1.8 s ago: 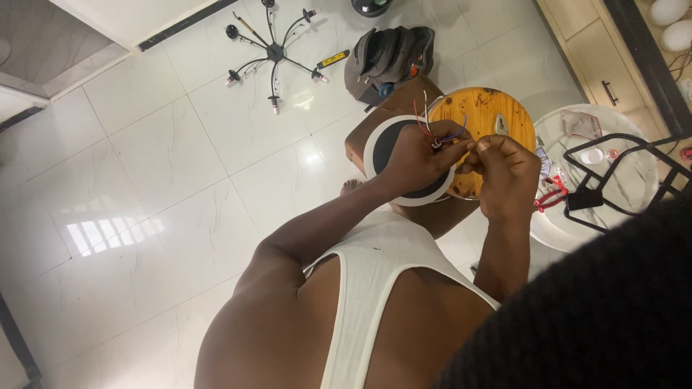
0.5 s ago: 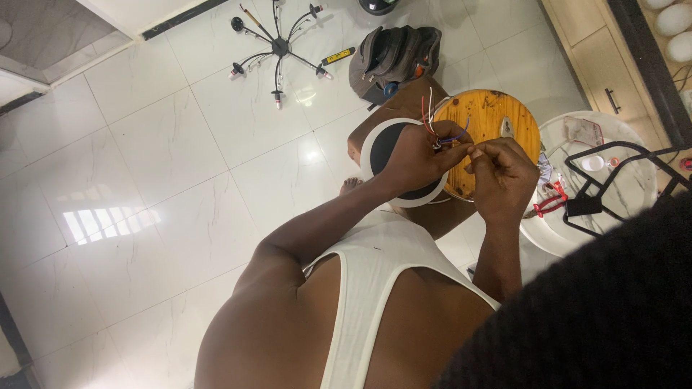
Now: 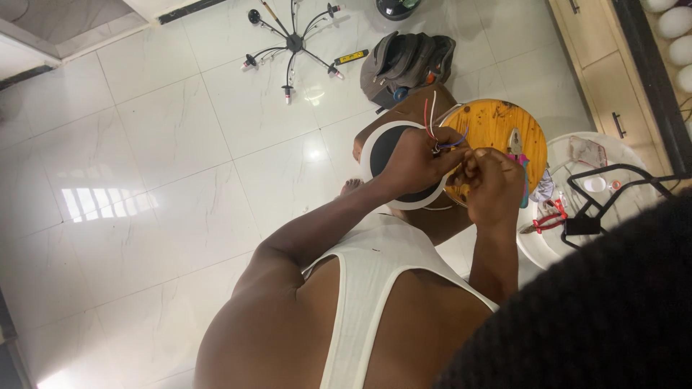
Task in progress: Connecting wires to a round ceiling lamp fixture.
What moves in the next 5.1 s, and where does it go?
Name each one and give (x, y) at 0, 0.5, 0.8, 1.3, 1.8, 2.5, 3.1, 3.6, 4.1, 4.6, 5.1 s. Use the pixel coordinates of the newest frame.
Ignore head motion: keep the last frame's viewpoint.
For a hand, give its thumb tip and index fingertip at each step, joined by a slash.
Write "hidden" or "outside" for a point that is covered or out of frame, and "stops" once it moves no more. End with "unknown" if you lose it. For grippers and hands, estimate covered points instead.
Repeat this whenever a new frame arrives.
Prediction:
round black and white lamp fixture with wires: (404, 165) (385, 172) (359, 184) (349, 203) (324, 214) (207, 270) (174, 278) (164, 280) (167, 277) (160, 276) (154, 277)
left hand: (466, 156)/(462, 149) (434, 149)/(425, 146) (405, 164)/(392, 162) (383, 179)/(378, 175) (338, 170)/(333, 181) (216, 232)/(222, 232) (175, 233)/(182, 236) (156, 237)/(165, 239) (152, 238)/(162, 238) (145, 237)/(155, 237) (154, 238)/(161, 238)
right hand: (482, 154)/(468, 159) (445, 151)/(447, 146) (412, 165)/(410, 162) (402, 169)/(401, 184) (350, 176)/(350, 166) (230, 225)/(230, 235) (184, 230)/(186, 229) (156, 242)/(151, 233) (167, 222)/(174, 229) (143, 243)/(140, 234) (127, 237)/(123, 227)

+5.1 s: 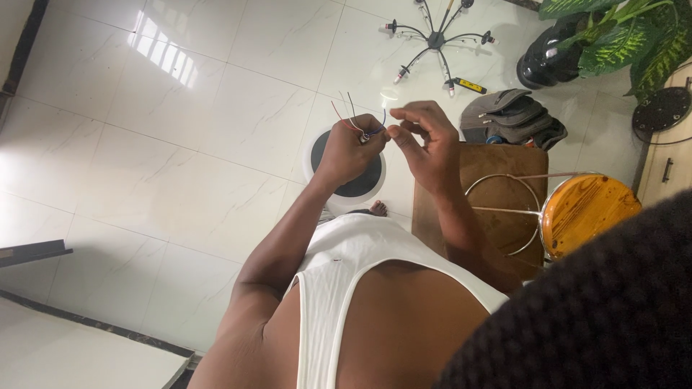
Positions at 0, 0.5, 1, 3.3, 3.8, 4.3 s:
round black and white lamp fixture with wires: (346, 165) (371, 172) (425, 164) outside outside (558, 240)
left hand: (384, 137)/(384, 141) (380, 145)/(383, 135) (418, 151)/(416, 157) outside outside (550, 291)/(544, 283)
right hand: (394, 124)/(396, 114) (391, 149)/(403, 140) (439, 178)/(450, 166) unknown

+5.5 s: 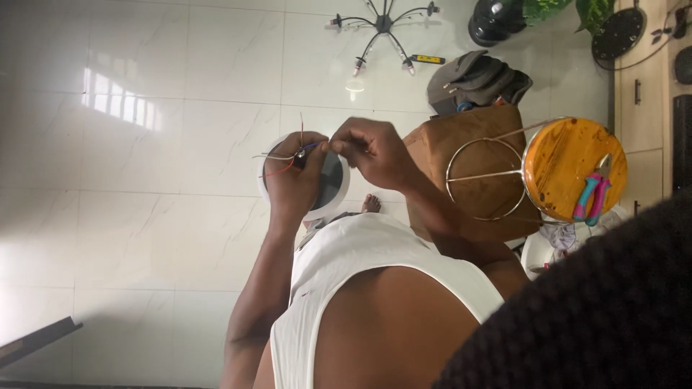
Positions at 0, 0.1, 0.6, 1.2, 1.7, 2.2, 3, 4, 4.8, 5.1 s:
round black and white lamp fixture with wires: (307, 179) (306, 177) (329, 179) (322, 179) stops
left hand: (327, 144)/(325, 144) (328, 147)/(327, 146) (339, 138)/(339, 141) (337, 139)/(338, 141) (339, 140)/(340, 143) (336, 139)/(336, 143) (340, 138)/(342, 142) stops
right hand: (336, 144)/(337, 141) (338, 147)/(337, 151) (356, 139)/(353, 130) (346, 142)/(347, 141) (352, 142)/(346, 152) (342, 147)/(345, 140) (354, 136)/(349, 147) (350, 143)/(344, 154) (347, 139)/(346, 142) (351, 139)/(344, 150)

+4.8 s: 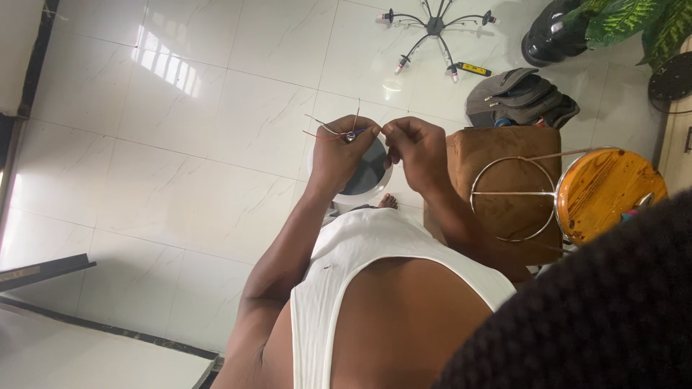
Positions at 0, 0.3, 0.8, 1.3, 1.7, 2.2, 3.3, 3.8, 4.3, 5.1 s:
left hand: (375, 129)/(376, 131) (379, 130)/(380, 131) (374, 125)/(375, 129) (382, 137)/(383, 137) (371, 126)/(370, 134) (371, 127)/(370, 138) (370, 129)/(372, 133) (370, 136)/(370, 131) (365, 130)/(366, 132) (370, 138)/(370, 144)
right hand: (387, 127)/(385, 129) (390, 128)/(381, 137) (380, 131)/(387, 126) (399, 135)/(394, 145) (389, 131)/(382, 139) (376, 136)/(378, 132) (378, 135)/(381, 130) (387, 128)/(381, 134) (374, 137)/(373, 131) (376, 137)/(377, 141)

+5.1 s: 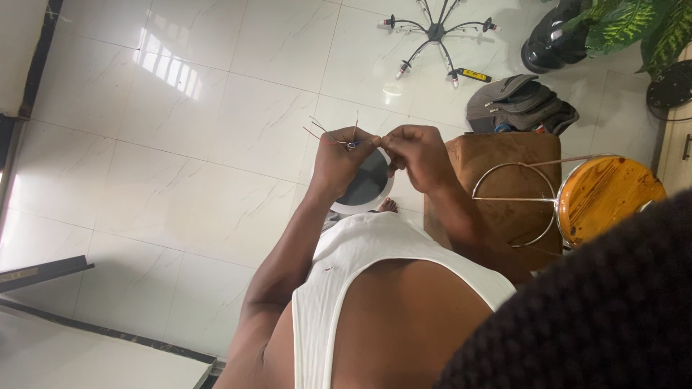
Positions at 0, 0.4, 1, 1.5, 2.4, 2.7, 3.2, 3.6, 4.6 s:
round black and white lamp fixture with wires: (355, 176) (354, 174) (360, 176) (361, 181) (364, 174) (360, 176) (356, 175) (364, 183) (372, 187)
left hand: (378, 140)/(377, 146) (378, 139)/(377, 141) (374, 134)/(373, 139) (372, 134)/(370, 143) (379, 134)/(378, 138) (376, 130)/(373, 137) (381, 140)/(380, 142) (377, 136)/(375, 145) (397, 146)/(395, 146)
right hand: (383, 140)/(384, 143) (388, 136)/(380, 146) (383, 141)/(387, 135) (381, 140)/(383, 133) (391, 137)/(388, 152) (384, 140)/(389, 132) (391, 139)/(387, 143) (386, 144)/(394, 137) (408, 134)/(409, 141)

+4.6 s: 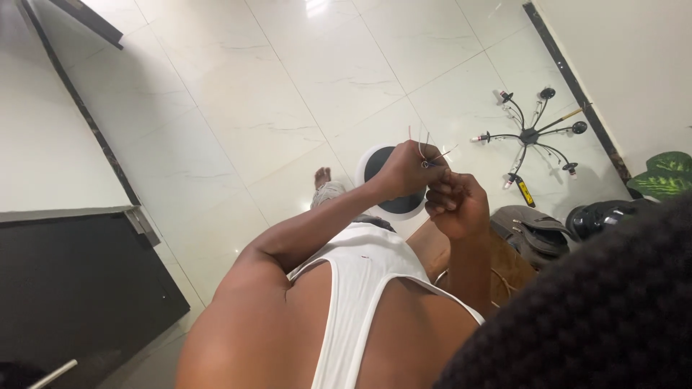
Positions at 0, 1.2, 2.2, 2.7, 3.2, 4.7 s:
round black and white lamp fixture with wires: (395, 180) (252, 201) (45, 117) outside outside outside
left hand: (444, 171)/(441, 170) (270, 168)/(274, 168) (31, 62)/(44, 67) outside outside outside
right hand: (457, 171)/(453, 176) (280, 163)/(279, 174) (41, 44)/(50, 63) outside outside outside

